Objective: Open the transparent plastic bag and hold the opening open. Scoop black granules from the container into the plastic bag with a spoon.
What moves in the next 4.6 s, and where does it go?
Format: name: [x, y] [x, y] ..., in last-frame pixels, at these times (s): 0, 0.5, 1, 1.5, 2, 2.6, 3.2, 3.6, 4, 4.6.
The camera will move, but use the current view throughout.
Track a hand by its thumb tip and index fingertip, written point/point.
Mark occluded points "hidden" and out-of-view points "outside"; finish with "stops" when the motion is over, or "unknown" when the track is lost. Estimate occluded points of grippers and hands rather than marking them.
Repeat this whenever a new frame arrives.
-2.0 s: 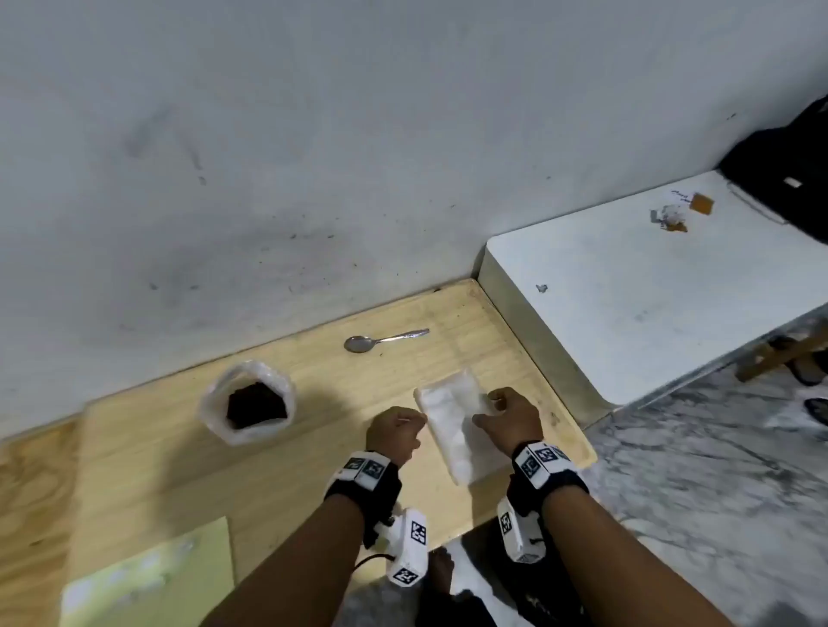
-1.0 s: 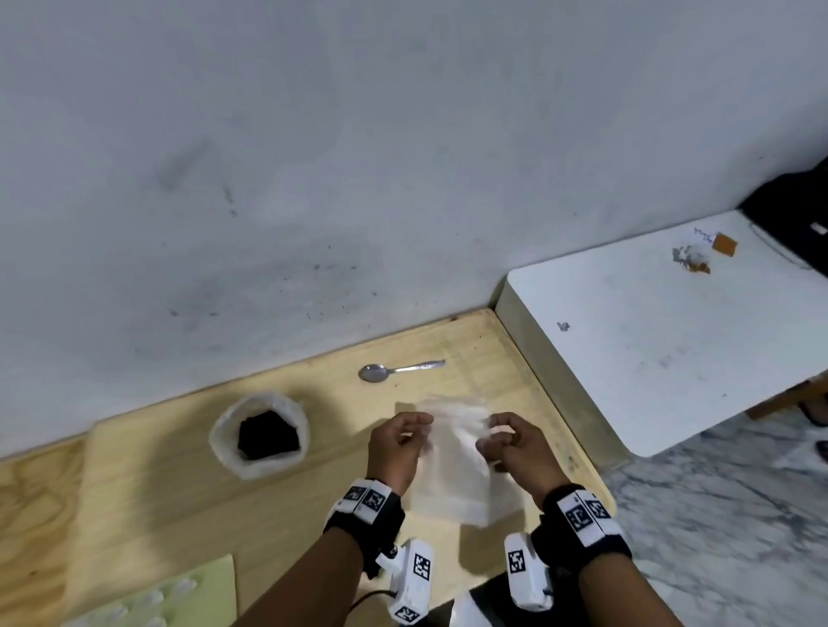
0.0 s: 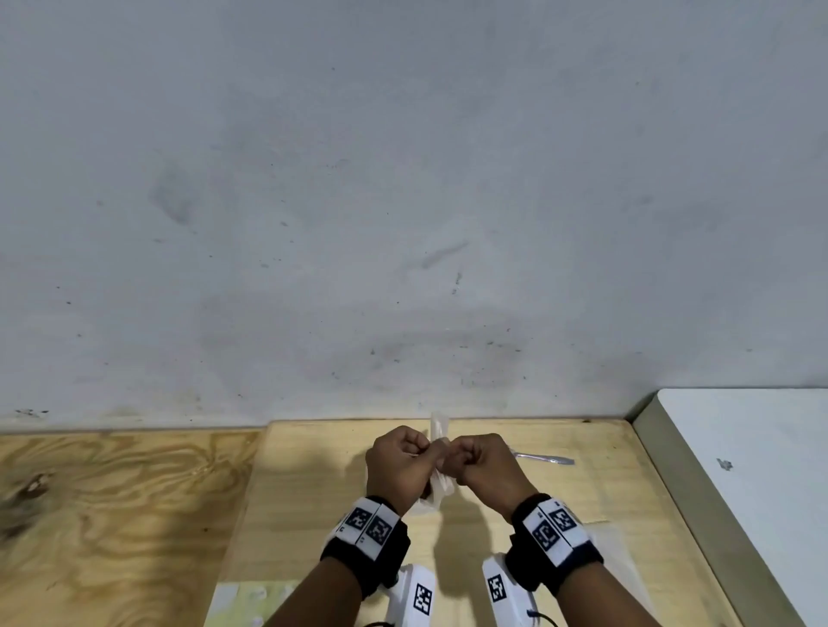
transparent zip plastic bag: [439, 468] [438, 470] [442, 458] [448, 471] [437, 478] [471, 479] [450, 493] [368, 512] stops
metal spoon: [541, 458] [541, 458] [541, 458] [541, 458] [541, 458] [523, 454] [523, 460] [493, 426] [437, 459] [438, 480]
left hand: [443, 442]/[428, 453] [436, 452]/[436, 470] [473, 494]/[441, 423] [452, 510]/[450, 424] [447, 505]/[432, 448] [492, 468]/[471, 443] [467, 477]/[453, 440] [380, 502]/[368, 465] [380, 502]/[372, 467] [381, 507]/[381, 469]
right hand: [446, 465]/[441, 471] [450, 461]/[454, 467] [472, 454]/[460, 454] [471, 467]/[457, 467] [475, 478]/[468, 471] [545, 466]/[538, 461] [543, 467]/[542, 460] [519, 430]/[522, 425] [452, 458]/[446, 449] [449, 483]/[442, 479]

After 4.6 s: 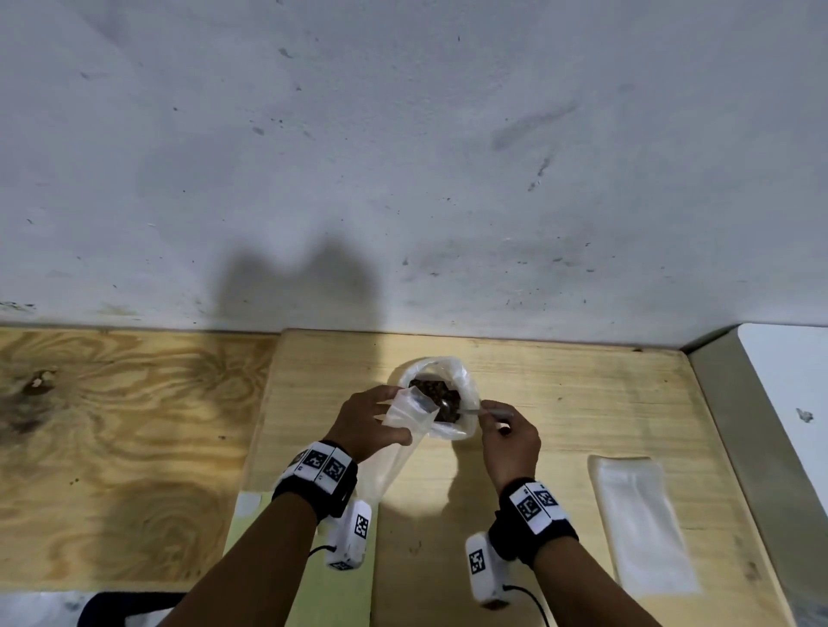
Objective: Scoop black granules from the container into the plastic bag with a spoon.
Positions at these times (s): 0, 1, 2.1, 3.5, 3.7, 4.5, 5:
transparent zip plastic bag: [393, 442] [396, 437] [401, 436] [390, 440] [390, 442] [395, 416] [391, 425]
metal spoon: [474, 411] [486, 394] [468, 390] [477, 391] [465, 396] [475, 390] [466, 402]
left hand: [411, 440]/[409, 396] [408, 450]/[401, 398] [418, 435]/[408, 394] [400, 433]/[394, 395] [403, 432]/[398, 395] [409, 414]/[410, 367] [394, 431]/[403, 383]
right hand: [485, 414]/[479, 410] [506, 400]/[509, 398] [482, 392]/[479, 380] [500, 398]/[503, 394] [483, 395]/[486, 388] [486, 398]/[479, 389] [480, 406]/[475, 396]

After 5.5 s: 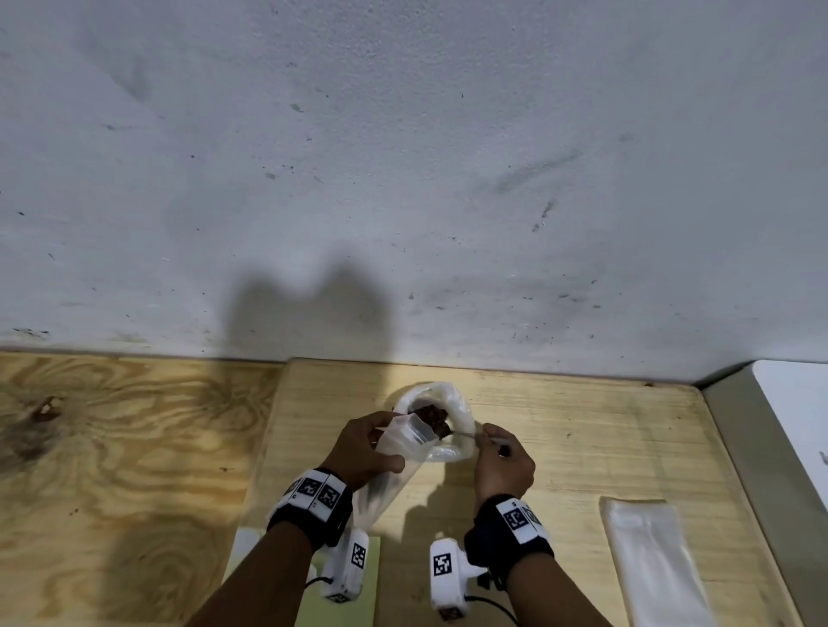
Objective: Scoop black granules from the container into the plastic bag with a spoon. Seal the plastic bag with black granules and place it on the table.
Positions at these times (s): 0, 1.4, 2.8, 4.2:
transparent zip plastic bag: [393, 465] [398, 463] [444, 463] [481, 450]
metal spoon: [468, 436] [448, 422] [477, 456] [477, 456]
left hand: [401, 468]/[409, 423] [411, 466]/[403, 421] [429, 420]/[418, 401] [459, 398]/[471, 405]
right hand: [480, 433]/[482, 428] [462, 427]/[457, 422] [465, 423]/[480, 415] [522, 410]/[531, 423]

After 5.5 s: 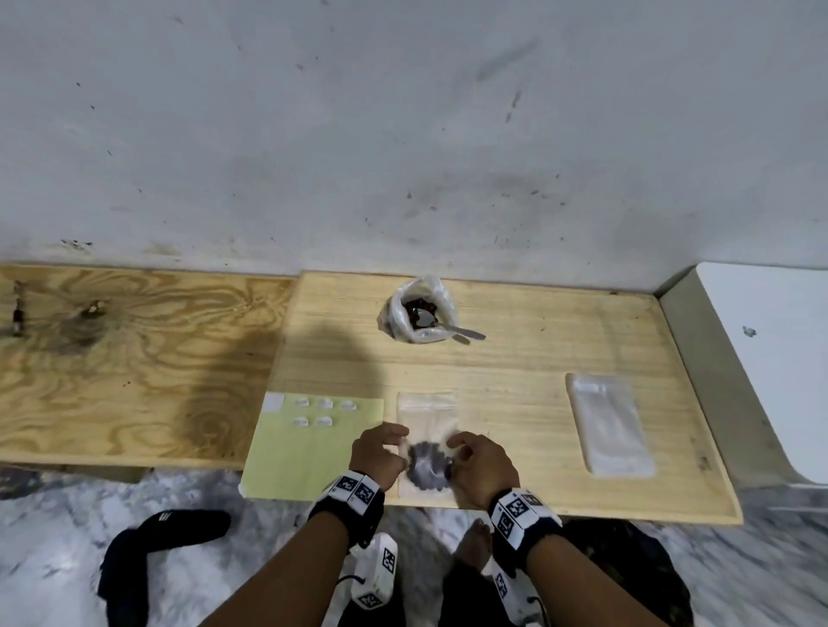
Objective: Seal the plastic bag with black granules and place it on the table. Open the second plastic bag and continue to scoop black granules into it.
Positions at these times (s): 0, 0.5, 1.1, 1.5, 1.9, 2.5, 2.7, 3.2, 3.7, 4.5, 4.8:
transparent zip plastic bag: [609, 424] [609, 424] [609, 424] [614, 417] [560, 391] [413, 329] [402, 334] [419, 320] [423, 316] [419, 323] [410, 330]
left hand: [403, 464]/[411, 437] [480, 423]/[474, 413] [602, 415]/[594, 415] [592, 405]/[586, 394] [537, 367]/[560, 357] [417, 317]/[399, 340] [394, 321]/[393, 335] [412, 310]/[404, 329] [417, 305]/[391, 311] [428, 365]/[420, 291] [425, 360]/[418, 296]
right hand: [452, 463]/[447, 445] [561, 439]/[555, 434] [619, 416]/[630, 417] [644, 408]/[645, 409] [588, 372]/[595, 348] [416, 344]/[418, 335] [401, 331]/[410, 335] [427, 322]/[438, 324] [449, 307]/[449, 308] [423, 329]/[429, 326] [434, 331]/[418, 323]

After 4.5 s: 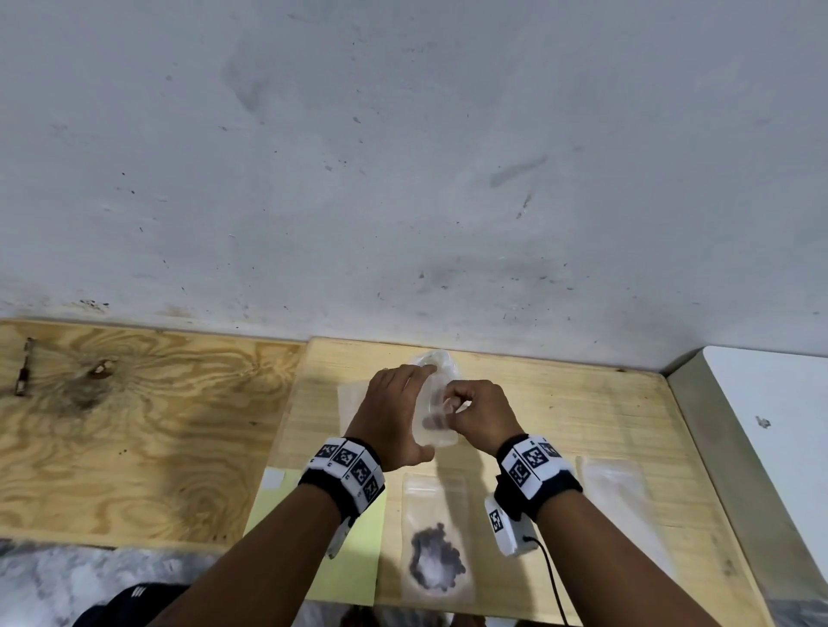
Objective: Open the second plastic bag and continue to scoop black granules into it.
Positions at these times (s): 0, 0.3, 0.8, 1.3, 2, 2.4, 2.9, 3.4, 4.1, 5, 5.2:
transparent zip plastic bag: [430, 408] [420, 413] [392, 421] [408, 408] [401, 408] [402, 413] [401, 411] [401, 414] [399, 407] [402, 410] [406, 414]
metal spoon: [447, 401] [447, 401] [447, 401] [462, 392] [455, 391] [452, 392] [474, 374] [450, 377] [452, 380] [468, 381] [471, 388]
left hand: [437, 454]/[431, 375] [434, 447]/[428, 379] [414, 420]/[397, 386] [434, 404]/[413, 379] [423, 413]/[408, 378] [421, 419]/[410, 378] [419, 421]/[404, 379] [421, 421]/[402, 382] [416, 416]/[403, 377] [420, 423]/[399, 380] [427, 423]/[402, 381]
right hand: [434, 416]/[439, 413] [443, 414]/[427, 407] [480, 396]/[486, 389] [475, 393]/[480, 399] [463, 388]/[472, 397] [453, 390]/[461, 396] [492, 372]/[499, 380] [460, 376]/[477, 382] [459, 380]/[471, 393] [486, 386]/[499, 392] [494, 391]/[508, 400]

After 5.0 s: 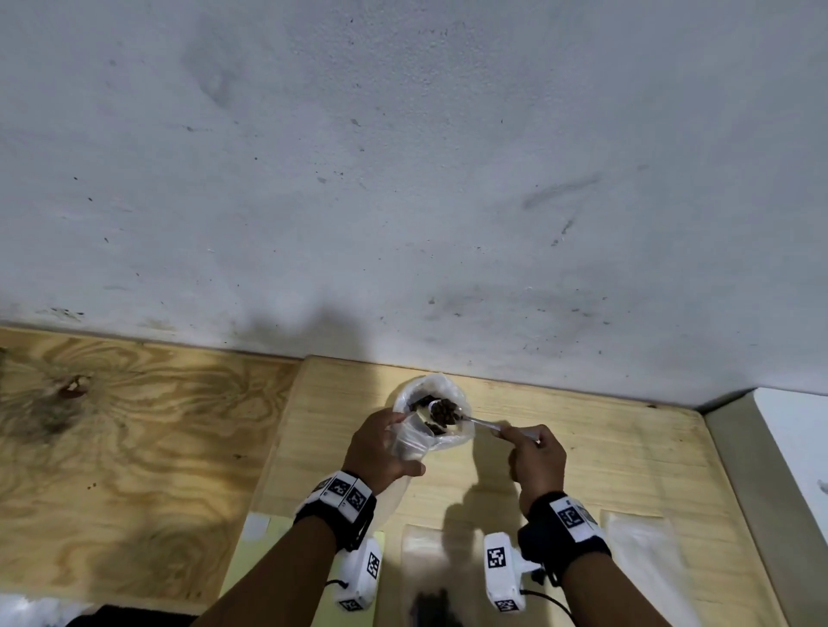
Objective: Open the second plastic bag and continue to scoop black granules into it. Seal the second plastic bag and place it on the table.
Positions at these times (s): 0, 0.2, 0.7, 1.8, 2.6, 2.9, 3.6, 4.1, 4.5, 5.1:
transparent zip plastic bag: [405, 458] [409, 462] [418, 465] [410, 451] [411, 452] [415, 455] [417, 456] [407, 455] [428, 432] [441, 463]
metal spoon: [481, 423] [485, 434] [481, 443] [458, 425] [487, 417] [487, 431] [484, 431] [459, 421] hidden hidden
left hand: [425, 474]/[403, 419] [433, 475]/[406, 420] [440, 478]/[407, 423] [429, 466]/[415, 413] [431, 467]/[409, 413] [438, 465]/[410, 411] [441, 468]/[412, 416] [431, 467]/[402, 407] [459, 467]/[418, 387] [425, 414]/[425, 429]
right hand: [502, 431]/[518, 442] [512, 440]/[529, 455] [497, 446]/[524, 465] [461, 425]/[474, 434] [508, 426]/[529, 438] [511, 437]/[532, 449] [502, 438]/[521, 451] [482, 421]/[507, 416] [443, 431]/[451, 431] [477, 422]/[487, 400]

